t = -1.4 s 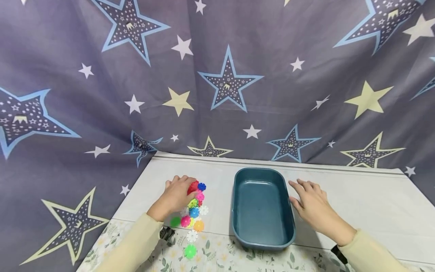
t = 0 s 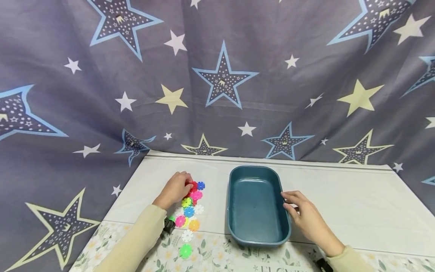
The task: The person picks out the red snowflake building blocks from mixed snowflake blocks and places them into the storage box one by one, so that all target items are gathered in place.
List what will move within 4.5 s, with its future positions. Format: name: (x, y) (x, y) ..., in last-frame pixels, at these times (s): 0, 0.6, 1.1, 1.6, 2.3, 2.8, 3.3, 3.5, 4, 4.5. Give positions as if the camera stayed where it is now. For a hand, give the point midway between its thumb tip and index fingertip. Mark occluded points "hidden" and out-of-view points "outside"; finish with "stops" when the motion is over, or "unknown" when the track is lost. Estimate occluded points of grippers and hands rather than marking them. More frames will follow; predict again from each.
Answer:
red snowflake block: (191, 184) (211, 178) (243, 176) (259, 190) (262, 189) (262, 186) stops
left hand: (189, 185) (209, 175) (239, 178) (253, 191) (253, 190) (255, 186) (252, 181) (241, 179) (202, 179) (187, 187)

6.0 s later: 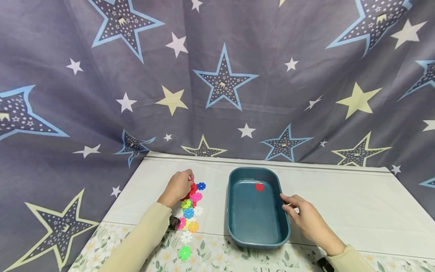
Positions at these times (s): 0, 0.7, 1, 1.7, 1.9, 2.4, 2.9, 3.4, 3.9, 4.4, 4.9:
red snowflake block: (192, 178) (232, 175) (248, 190) (259, 202) (259, 201) (263, 196) stops
left hand: (189, 182) (226, 178) (240, 189) (250, 203) (250, 203) (254, 202) (254, 198) (217, 190) (189, 192) (188, 190) (190, 186)

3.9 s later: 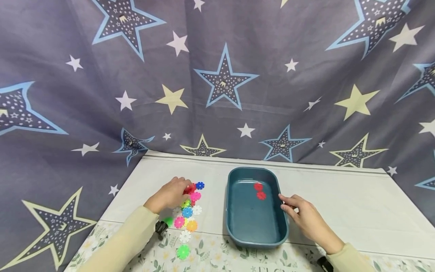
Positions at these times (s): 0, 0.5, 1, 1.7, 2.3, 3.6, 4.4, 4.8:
red snowflake block: (188, 191) (190, 189) (191, 185) (217, 173) (241, 182) (264, 204) stops
left hand: (188, 191) (187, 189) (188, 185) (213, 174) (233, 189) (254, 209) (218, 190) (182, 196)

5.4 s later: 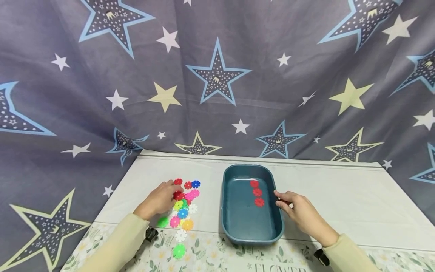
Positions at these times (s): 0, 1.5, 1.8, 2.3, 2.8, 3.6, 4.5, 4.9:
red snowflake block: (179, 195) (195, 174) (201, 174) (222, 181) (245, 196) (259, 218) (261, 212) (260, 212)
left hand: (176, 196) (191, 177) (195, 178) (214, 188) (239, 200) (250, 219) (253, 216) (235, 197)

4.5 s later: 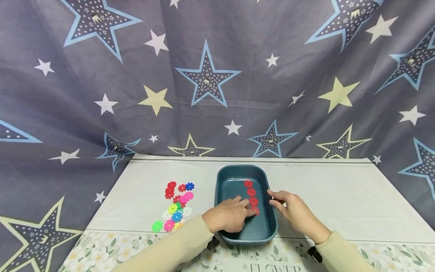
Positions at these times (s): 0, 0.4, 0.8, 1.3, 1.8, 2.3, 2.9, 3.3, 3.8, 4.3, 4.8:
red snowflake block: (172, 185) (172, 185) (172, 185) (172, 185) (172, 184) (174, 182) (188, 177) (208, 182) (231, 197) (253, 223) (255, 224)
left hand: (247, 217) (228, 198) (188, 187) (168, 188) (169, 185) (171, 178) (185, 180) (202, 188) (224, 203) (245, 225) (241, 228)

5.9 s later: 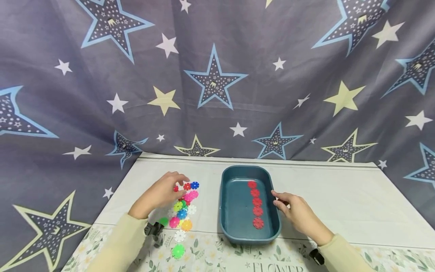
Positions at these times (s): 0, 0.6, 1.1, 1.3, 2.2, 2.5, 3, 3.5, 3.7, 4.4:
red snowflake block: (175, 189) (174, 189) (174, 189) (174, 187) (209, 166) (225, 173) (238, 181) (241, 187) (242, 189) (245, 185)
left hand: (184, 188) (171, 189) (170, 188) (171, 184) (205, 174) (219, 180) (232, 187) (236, 195) (233, 197) (240, 188)

